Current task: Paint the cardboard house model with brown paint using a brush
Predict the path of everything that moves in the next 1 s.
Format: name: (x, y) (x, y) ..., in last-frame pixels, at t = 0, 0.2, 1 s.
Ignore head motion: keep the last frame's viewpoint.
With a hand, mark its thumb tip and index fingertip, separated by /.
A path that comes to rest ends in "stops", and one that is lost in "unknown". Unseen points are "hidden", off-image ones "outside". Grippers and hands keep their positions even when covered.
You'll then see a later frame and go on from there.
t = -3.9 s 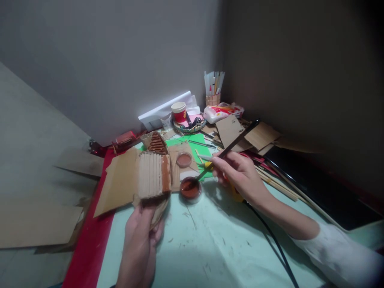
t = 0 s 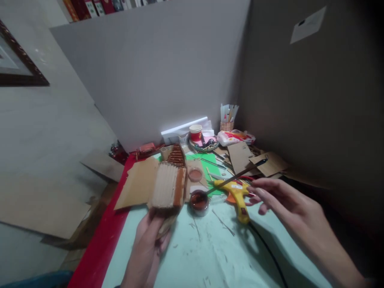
long dark paintbrush: (233, 178) (233, 178) (242, 165)
left hand: (165, 203)/(166, 217) (162, 202)/(160, 219) (172, 200)/(174, 206)
right hand: (254, 192)/(250, 190) (240, 183)/(241, 181) (228, 169)/(229, 174)

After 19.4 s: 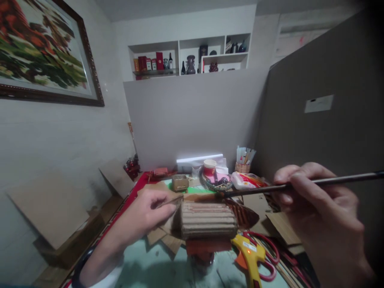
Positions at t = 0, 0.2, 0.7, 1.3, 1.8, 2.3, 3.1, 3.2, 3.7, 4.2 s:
cardboard house model with corrugated roof: (209, 219) (208, 219) (209, 222) (212, 224) (206, 220) (203, 217) (216, 225) (215, 225) (213, 223) (211, 225)
long dark paintbrush: (288, 186) (293, 187) (302, 183) (296, 184) (311, 184) (321, 184) (290, 190) (290, 190) (293, 195) (316, 196)
left hand: (176, 204)/(162, 216) (176, 204)/(162, 214) (179, 208)/(163, 217) (180, 208)/(166, 218) (179, 204)/(166, 215) (178, 202)/(165, 214) (182, 210)/(168, 219) stops
right hand: (287, 177)/(294, 187) (299, 176)/(307, 185) (301, 174)/(303, 183) (288, 175)/(291, 186) (308, 174)/(311, 186) (327, 174)/(331, 185) (281, 183)/(282, 194) (282, 183)/(283, 192) (289, 191)/(286, 194) (329, 190)/(325, 183)

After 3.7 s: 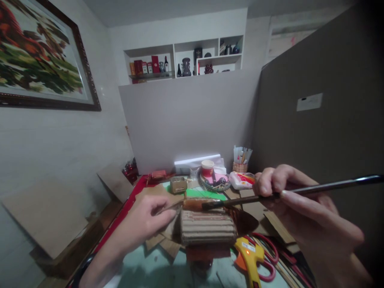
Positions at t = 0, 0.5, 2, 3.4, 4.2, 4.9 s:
cardboard house model with corrugated roof: (208, 225) (206, 227) (204, 226) (203, 224) stops
long dark paintbrush: (283, 194) (306, 193) (301, 188) (276, 188) (303, 184) (299, 184)
right hand: (279, 189)/(277, 193) (318, 187)/(315, 180) (329, 183)/(323, 185) (288, 178)/(289, 184) (310, 173)/(317, 181) (305, 173)/(312, 184)

